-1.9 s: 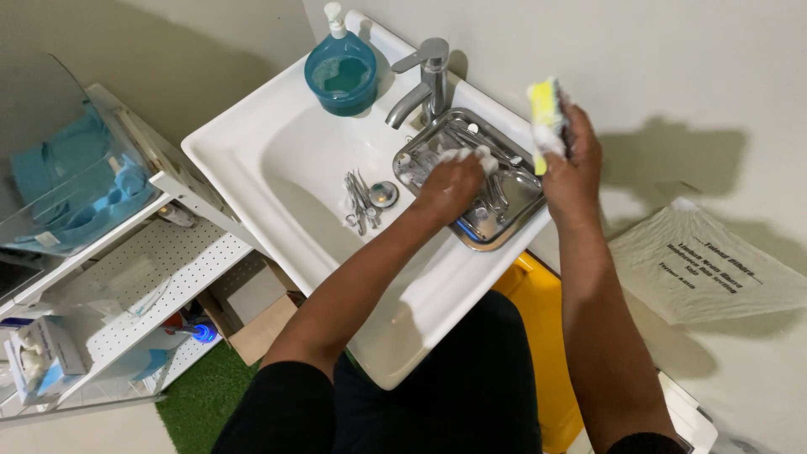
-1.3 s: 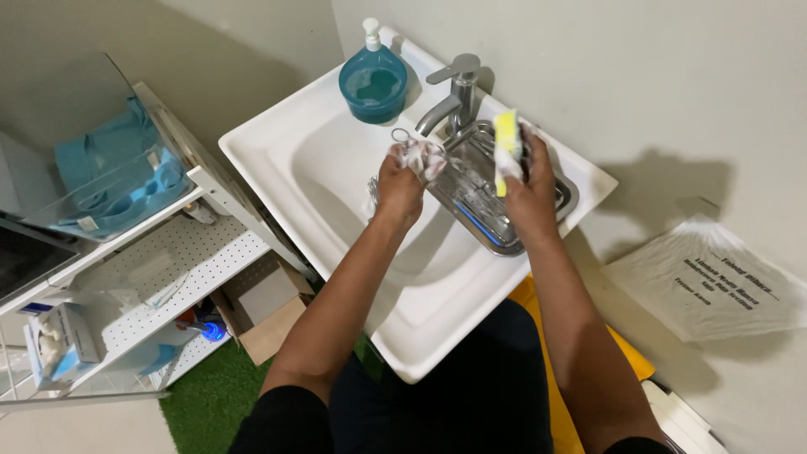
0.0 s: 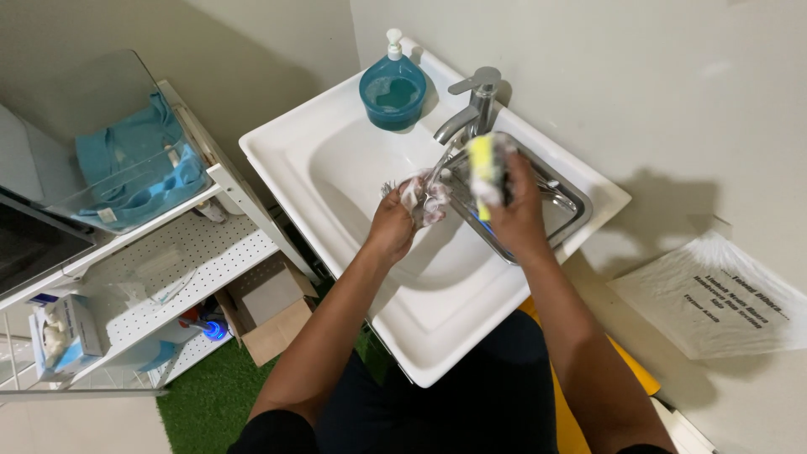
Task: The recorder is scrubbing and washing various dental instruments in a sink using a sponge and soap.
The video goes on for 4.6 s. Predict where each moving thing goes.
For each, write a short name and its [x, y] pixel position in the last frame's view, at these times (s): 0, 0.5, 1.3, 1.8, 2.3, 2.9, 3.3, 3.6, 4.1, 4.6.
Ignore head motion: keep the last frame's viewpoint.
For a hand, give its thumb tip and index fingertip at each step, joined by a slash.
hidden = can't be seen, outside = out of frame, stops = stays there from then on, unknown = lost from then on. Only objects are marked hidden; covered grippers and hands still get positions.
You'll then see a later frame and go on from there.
yellow and green sponge: [488, 174] [478, 130] [443, 164] [451, 142] [465, 134] [449, 201] [468, 175] [471, 158] [449, 171] [442, 167]
steel ring-handled scissors: [432, 180] [432, 186] [427, 199] [430, 196] [431, 191] [419, 185] [421, 189] [412, 185] [414, 210] [418, 213]
left hand: [417, 182]/[432, 176] [414, 202]/[429, 187] [411, 203]/[427, 190] [414, 206]/[429, 192] [411, 200]/[429, 195] [415, 208]/[421, 195] [426, 198]/[423, 196] [418, 188]/[428, 189] [412, 192]/[429, 201] [427, 203]/[437, 200]
right hand: [481, 188]/[501, 149] [486, 171]/[469, 141] [466, 196]/[444, 177] [468, 164]/[451, 158] [482, 177]/[461, 147] [452, 220]/[456, 181] [481, 201]/[477, 157] [485, 198]/[468, 155] [470, 205]/[439, 176] [461, 195]/[436, 186]

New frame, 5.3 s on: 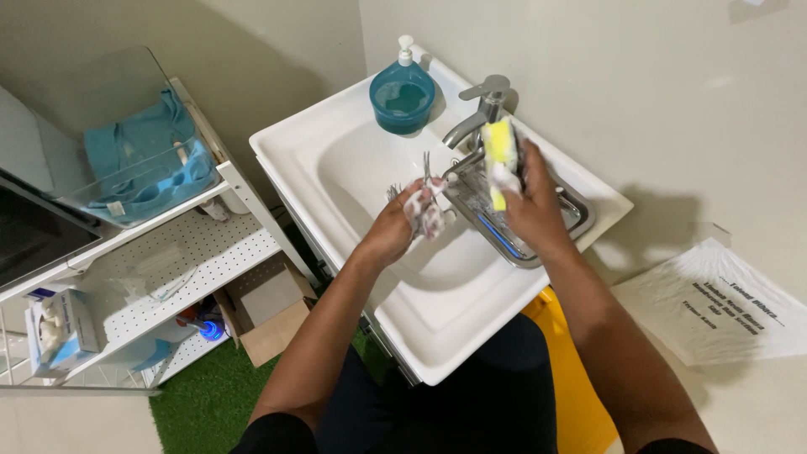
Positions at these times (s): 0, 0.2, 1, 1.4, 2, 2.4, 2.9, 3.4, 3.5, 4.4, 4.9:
yellow and green sponge: [502, 161] [484, 188] [444, 201] [438, 199] [426, 212] [438, 195] [442, 187] [481, 205] [483, 206] [459, 205] [476, 199]
steel ring-handled scissors: [426, 187] [424, 181] [409, 172] [407, 172] [420, 179] [419, 190] [418, 204] [401, 212] [401, 214] hidden hidden
left hand: [427, 191]/[444, 185] [423, 183]/[441, 182] [410, 167]/[425, 158] [404, 166]/[428, 158] [414, 176]/[429, 173] [415, 165]/[445, 152] [417, 159]/[445, 157] [390, 176]/[399, 177] [396, 192]/[391, 194] [466, 184]/[472, 174] [504, 199]/[517, 193]
right hand: [499, 178]/[513, 135] [494, 201]/[496, 171] [445, 241]/[441, 199] [446, 238]/[431, 206] [437, 250]/[426, 213] [447, 228]/[440, 192] [450, 226]/[436, 197] [476, 232]/[488, 198] [477, 227]/[490, 196] [468, 245]/[479, 200] [477, 231]/[496, 189]

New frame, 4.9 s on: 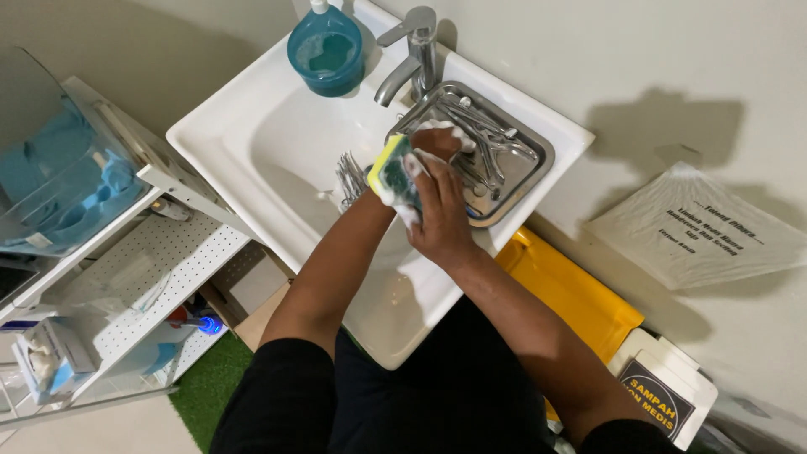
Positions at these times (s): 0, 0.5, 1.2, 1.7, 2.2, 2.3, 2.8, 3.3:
yellow and green sponge: [395, 174] [413, 162] [473, 152] [388, 168] [396, 62] [390, 54] [358, 151] [366, 121]
dental mouth mirror: hidden hidden [397, 113] [368, 130] [349, 151] [354, 146] [308, 147] [311, 141]
left hand: [449, 152]/[463, 141] [452, 171]/[465, 159] [402, 108]/[404, 101] [386, 175]/[382, 142] [357, 171]/[363, 155] [360, 171]/[366, 154] [321, 164]/[319, 154] [326, 163]/[325, 148]
right hand: [407, 208]/[412, 158] [413, 195]/[433, 150] [448, 172]/[489, 137] [394, 188]/[400, 145] [394, 60]/[384, 48] [386, 45]/[377, 38] [361, 131]/[352, 132] [376, 112]/[363, 108]

